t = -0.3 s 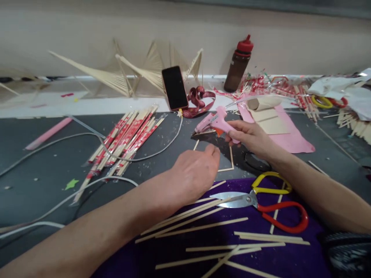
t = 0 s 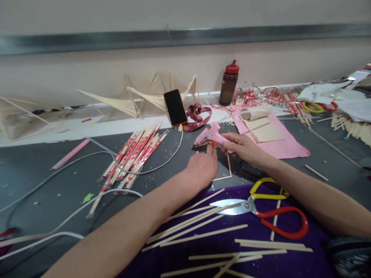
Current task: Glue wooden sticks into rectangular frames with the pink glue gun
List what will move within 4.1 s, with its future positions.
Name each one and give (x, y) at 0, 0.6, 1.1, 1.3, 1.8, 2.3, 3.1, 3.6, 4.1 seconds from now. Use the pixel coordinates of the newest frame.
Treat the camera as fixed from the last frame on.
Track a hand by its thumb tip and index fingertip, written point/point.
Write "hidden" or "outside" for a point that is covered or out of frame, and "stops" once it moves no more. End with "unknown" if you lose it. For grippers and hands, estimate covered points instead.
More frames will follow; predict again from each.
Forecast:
pink glue gun: (212, 135) (212, 131) (215, 127) (213, 129) (214, 131) (217, 124) (218, 118) (219, 113) (221, 117)
wooden stick: (194, 161) (191, 167) (189, 172) (189, 171) (187, 161) (183, 160) (185, 159) stops
left hand: (211, 160)/(214, 149) (210, 157)/(211, 148) (193, 160)/(184, 164) (193, 163)/(190, 164) (190, 160)/(187, 162) (189, 152)/(188, 149) (190, 151)/(188, 152) stops
right hand: (223, 145)/(216, 141) (225, 142)/(217, 135) (228, 139)/(219, 133) (227, 142)/(218, 134) (227, 141)/(219, 136) (231, 139)/(223, 129) (236, 130)/(226, 128) (237, 138)/(227, 128) (233, 137)/(225, 127)

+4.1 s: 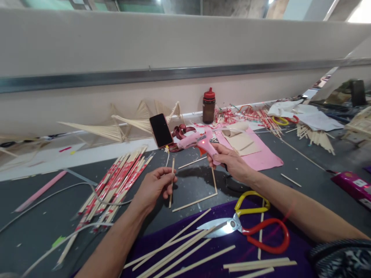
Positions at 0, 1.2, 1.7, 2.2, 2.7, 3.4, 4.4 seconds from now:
pink glue gun: (201, 141) (207, 152) (206, 151) (207, 153) stops
right hand: (214, 157)/(206, 148) (210, 167)/(206, 162) (208, 166)/(211, 166) (207, 167)/(214, 170) stops

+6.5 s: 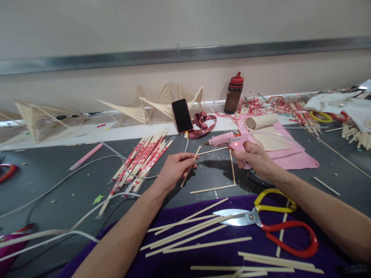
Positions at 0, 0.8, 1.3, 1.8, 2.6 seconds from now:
pink glue gun: (234, 139) (234, 139) (234, 139) (233, 139) (257, 117)
right hand: (232, 153)/(242, 157) (233, 153)/(241, 157) (233, 153)/(242, 157) (233, 154)/(242, 158) (256, 127)/(263, 131)

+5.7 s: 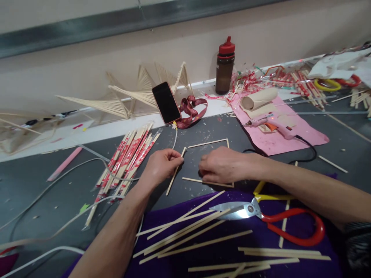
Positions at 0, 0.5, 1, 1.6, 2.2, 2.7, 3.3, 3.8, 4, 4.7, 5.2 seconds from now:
left hand: (185, 160)/(182, 161) (187, 159)/(184, 163) (189, 156)/(186, 154) (186, 156)/(185, 152) (185, 156)/(187, 151) (186, 155)/(188, 152) (186, 155)/(187, 154) (186, 155)/(187, 155) (186, 156)/(187, 153) (188, 147)/(185, 145) (186, 142)/(182, 146)
right hand: (204, 176)/(206, 173) (205, 148)/(203, 149) (205, 142)/(205, 143) (206, 143)/(204, 142) (207, 143)/(203, 144) stops

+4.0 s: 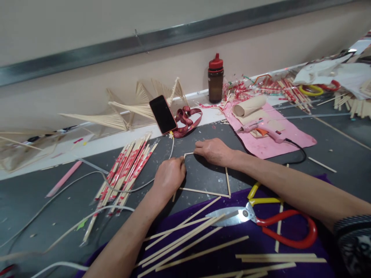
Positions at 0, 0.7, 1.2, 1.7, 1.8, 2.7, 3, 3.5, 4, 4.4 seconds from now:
wooden stick: (179, 178) (178, 177) (178, 178) (178, 177) (178, 178) (170, 177) (177, 175) (178, 172) (178, 173) (182, 170)
left hand: (183, 164)/(185, 162) (185, 155)/(182, 153) (183, 151)/(179, 155) (187, 156)/(183, 154) (187, 155)/(184, 156) (182, 161)/(179, 164) (184, 163)/(181, 166) (180, 171)/(178, 173) (181, 170)/(179, 172) (184, 169)/(182, 169)
right hand: (202, 153)/(200, 155) (202, 154)/(199, 155) (202, 154)/(199, 155) (202, 154)/(199, 155) (202, 155)/(199, 155) (202, 154)/(200, 154) (194, 162)/(188, 157) (197, 160)/(192, 157) (195, 168)/(192, 166) (195, 164)/(194, 164)

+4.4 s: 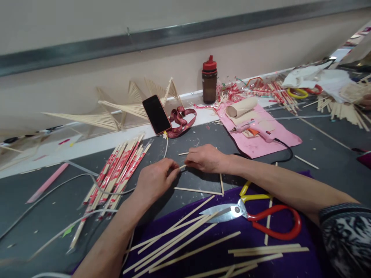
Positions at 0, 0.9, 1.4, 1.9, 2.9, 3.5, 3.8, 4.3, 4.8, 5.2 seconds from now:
pink glue gun: (254, 127) (254, 127) (258, 125) (261, 124) (245, 116) (223, 141) (222, 145) (222, 146) stops
wooden stick: (176, 171) (170, 167) (174, 166) (179, 167) (178, 171) (173, 178) (174, 181) stops
left hand: (178, 170)/(176, 170) (174, 165)/(174, 166) (177, 168)/(176, 168) (182, 169)/(181, 169) (184, 171)/(180, 172) (184, 172)/(180, 172) (184, 172)/(180, 173) (186, 173)/(181, 174) stops
right hand: (189, 164)/(188, 165) (211, 124)/(204, 121) (221, 115)/(217, 119) (257, 129)/(261, 124) (242, 134)/(242, 128) (227, 148)/(225, 158) (226, 152)/(231, 162) (223, 155)/(234, 164) stops

